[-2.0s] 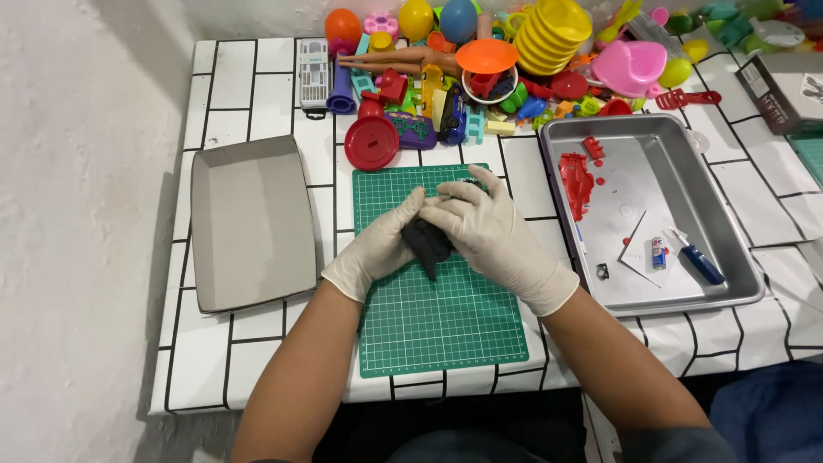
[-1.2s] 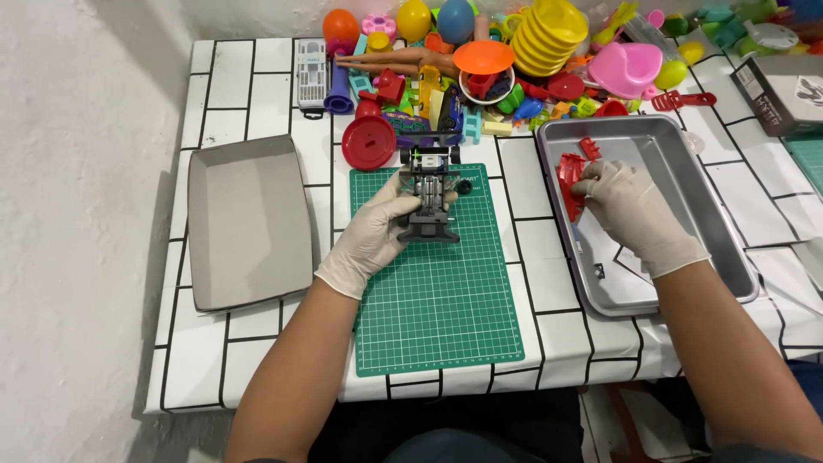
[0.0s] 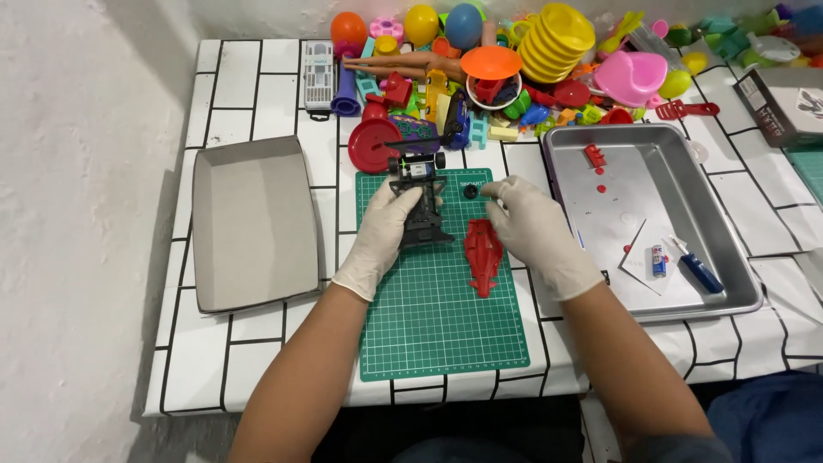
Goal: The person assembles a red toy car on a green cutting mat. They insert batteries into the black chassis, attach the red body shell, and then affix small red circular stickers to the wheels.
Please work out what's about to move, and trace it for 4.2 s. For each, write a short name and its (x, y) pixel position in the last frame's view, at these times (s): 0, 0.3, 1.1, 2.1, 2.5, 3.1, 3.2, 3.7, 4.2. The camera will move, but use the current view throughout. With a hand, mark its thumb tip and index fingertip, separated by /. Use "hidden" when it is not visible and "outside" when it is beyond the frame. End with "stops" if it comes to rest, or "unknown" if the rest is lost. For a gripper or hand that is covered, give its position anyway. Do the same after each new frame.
black toy car chassis: (419, 195) (418, 190) (405, 177) (409, 177) (414, 177) (421, 180) (422, 179) (439, 217) (440, 214)
small black wheel: (471, 192) (469, 182) (449, 198) (443, 206) (443, 208) (445, 212) (444, 210) (458, 238) (460, 242)
left hand: (430, 188)/(429, 169) (432, 194)/(428, 166) (415, 183)/(410, 162) (419, 184)/(414, 163) (416, 186)/(413, 164) (423, 187)/(413, 146) (429, 184)/(417, 147) (425, 210)/(405, 175) (568, 188)/(567, 176)
right hand: (490, 205)/(483, 193) (466, 192)/(462, 172) (453, 207)/(442, 188) (447, 213)/(437, 195) (445, 215)/(437, 197) (445, 218)/(438, 199) (443, 217)/(437, 195) (556, 194)/(554, 194) (593, 166)/(604, 151)

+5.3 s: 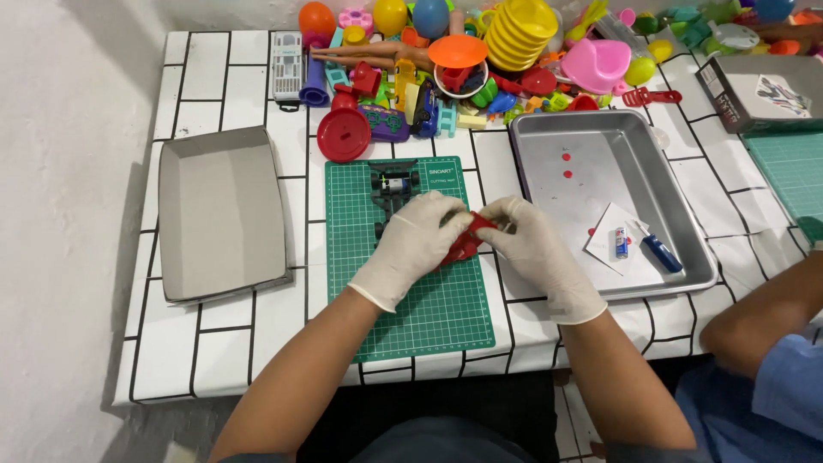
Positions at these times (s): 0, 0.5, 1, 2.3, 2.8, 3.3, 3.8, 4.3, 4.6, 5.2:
red car body shell: (463, 242) (465, 224) (430, 187) (384, 150) (383, 152) (394, 164) (397, 168) (400, 166) (404, 180) (411, 184)
small red spoiler: (485, 224) (488, 232) (460, 212) (419, 187) (422, 193) (421, 192) (424, 192) (423, 188) (416, 198) (412, 201)
left hand: (471, 213)/(466, 211) (449, 229)/(456, 213) (420, 201)/(430, 176) (398, 169)/(398, 169) (402, 175)/(396, 166) (410, 184)/(403, 176) (413, 190)/(407, 183) (417, 195)/(405, 182) (412, 205)/(403, 188) (413, 209)/(402, 175)
right hand: (477, 235)/(478, 214) (485, 236)/(492, 225) (456, 216)/(459, 208) (420, 192)/(430, 164) (428, 196)/(437, 179) (425, 193)/(435, 179) (430, 193)/(442, 183) (420, 196)/(433, 182) (410, 206)/(415, 179) (419, 207)/(422, 183)

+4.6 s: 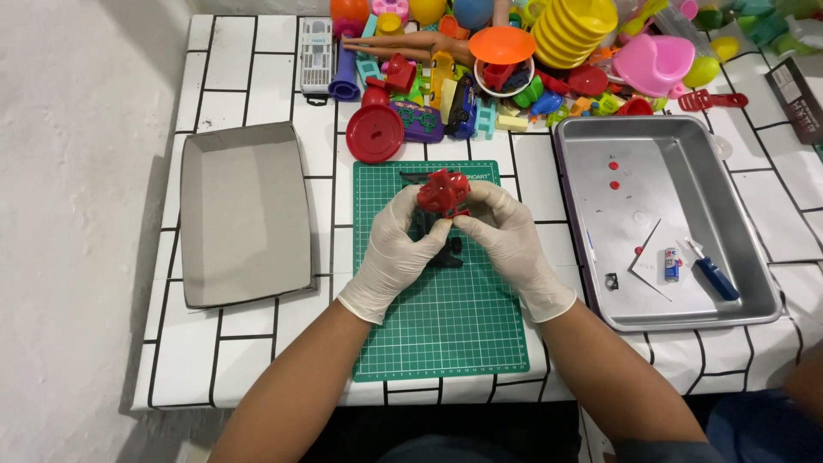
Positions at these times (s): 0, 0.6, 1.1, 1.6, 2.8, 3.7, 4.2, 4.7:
red car body shell: (442, 192) (451, 197) (451, 197) (457, 192) (461, 192) (456, 194) (425, 162) (449, 177)
small red spoiler: (457, 215) (457, 220) (459, 218) (463, 219) (465, 227) (458, 222) (441, 201) (456, 215)
left hand: (450, 220)/(442, 201) (453, 226)/(443, 189) (452, 222)/(442, 190) (459, 231)/(446, 196) (465, 234)/(457, 197) (448, 224)/(447, 204) (442, 198)/(421, 161) (460, 223)/(429, 165)
right hand: (447, 220)/(454, 190) (457, 222)/(462, 195) (458, 217)/(462, 194) (466, 216)/(471, 186) (471, 218)/(472, 190) (462, 220)/(466, 201) (457, 213)/(477, 166) (475, 209)/(489, 163)

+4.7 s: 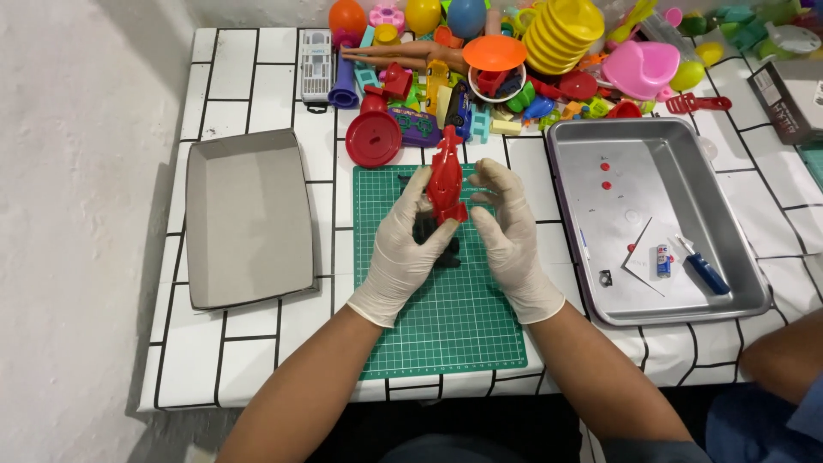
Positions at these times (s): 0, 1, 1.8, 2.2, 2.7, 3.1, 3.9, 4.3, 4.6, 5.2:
red car body shell: (446, 177) (469, 193) (493, 190) (495, 195) (497, 181) (481, 174) (506, 255) (502, 241) (476, 177) (421, 173)
small black wheel: hidden hidden (454, 244) (455, 256) (462, 253) (465, 255) (469, 243) (470, 231) (456, 207) hidden
small red spoiler: (454, 213) (451, 231) (495, 229) (508, 234) (508, 217) (487, 211) (500, 287) (496, 275) hidden hidden
left hand: (458, 221)/(427, 166) (470, 240)/(459, 190) (422, 212)/(409, 167) (422, 214)/(413, 176) (424, 217)/(411, 182) (414, 222)/(414, 182) (418, 209)/(415, 174) (407, 207)/(407, 190) (407, 270)/(409, 255) (455, 291)/(454, 283)
right hand: (472, 207)/(484, 164) (462, 226)/(471, 170) (520, 201)/(470, 174) (523, 193)/(473, 185) (526, 183)/(474, 175) (509, 187)/(482, 167) (510, 258)/(514, 243) (501, 249)/(511, 229) (472, 204)/(485, 170) (414, 198)/(421, 153)

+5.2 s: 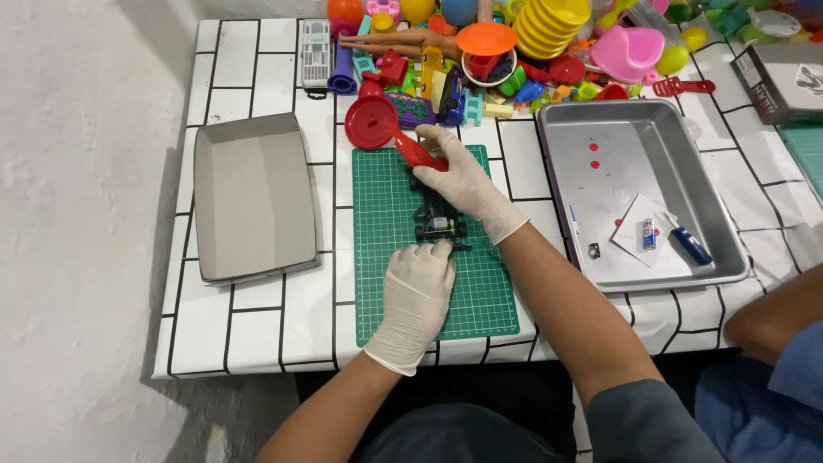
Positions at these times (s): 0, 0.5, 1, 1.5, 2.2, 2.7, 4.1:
red car body shell: (417, 152) (469, 192) stops
white-backed sticker sheet: (639, 230) (639, 230) (639, 230) (639, 218) (678, 207) (716, 177) (647, 192)
left hand: (450, 259)/(449, 252) (413, 197)/(413, 188) (414, 215)/(408, 209) (411, 220)/(408, 212) (409, 215)/(405, 217) stops
right hand: (410, 174)/(417, 131) (459, 217)/(480, 190) (475, 222)/(482, 195) (618, 251)/(627, 230) (710, 212)/(696, 206) (759, 185)/(752, 176) (514, 243)/(511, 196)

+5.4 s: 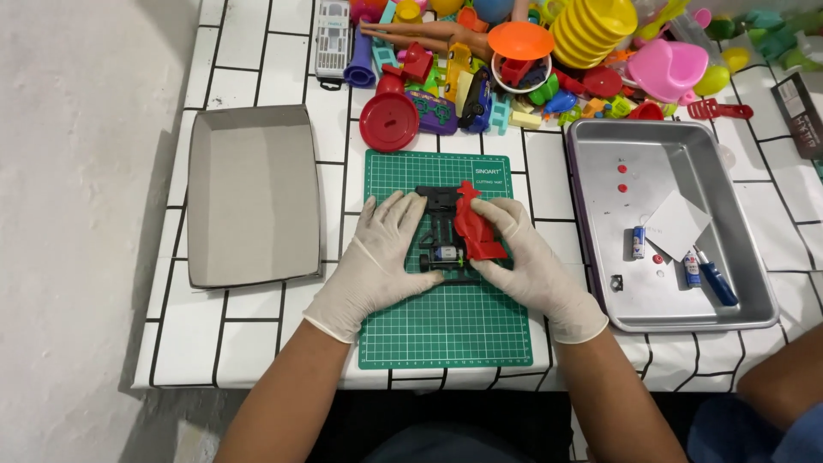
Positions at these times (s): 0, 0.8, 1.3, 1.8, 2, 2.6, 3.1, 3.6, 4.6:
black toy car chassis: (442, 233) (434, 240) (441, 238) (445, 238) (444, 239) (448, 240) (445, 237) (463, 199) (444, 192)
red car body shell: (475, 224) (448, 232) (449, 232) (448, 231) (448, 232) (449, 232) (447, 229) (465, 205) (445, 198)
small black wheel: hidden hidden hidden hidden hidden (426, 209) (430, 191) (435, 170) (420, 164)
small red spoiler: (486, 252) (456, 260) (458, 258) (454, 259) (452, 259) (451, 261) (448, 261) (468, 248) (449, 237)
left hand: (446, 282)/(424, 201) (451, 283)/(438, 203) (441, 274)/(441, 207) (440, 275)/(440, 210) (439, 275)/(441, 209) (439, 275)/(448, 216) (435, 274)/(447, 211) (444, 231)/(405, 163) (456, 188)/(477, 185)
right hand: (471, 263)/(472, 200) (450, 275)/(443, 210) (466, 273)/(452, 215) (462, 276)/(454, 222) (460, 277)/(453, 223) (480, 227)/(477, 218) (436, 244)/(463, 240) (453, 226)/(474, 200) (465, 206)/(479, 168)

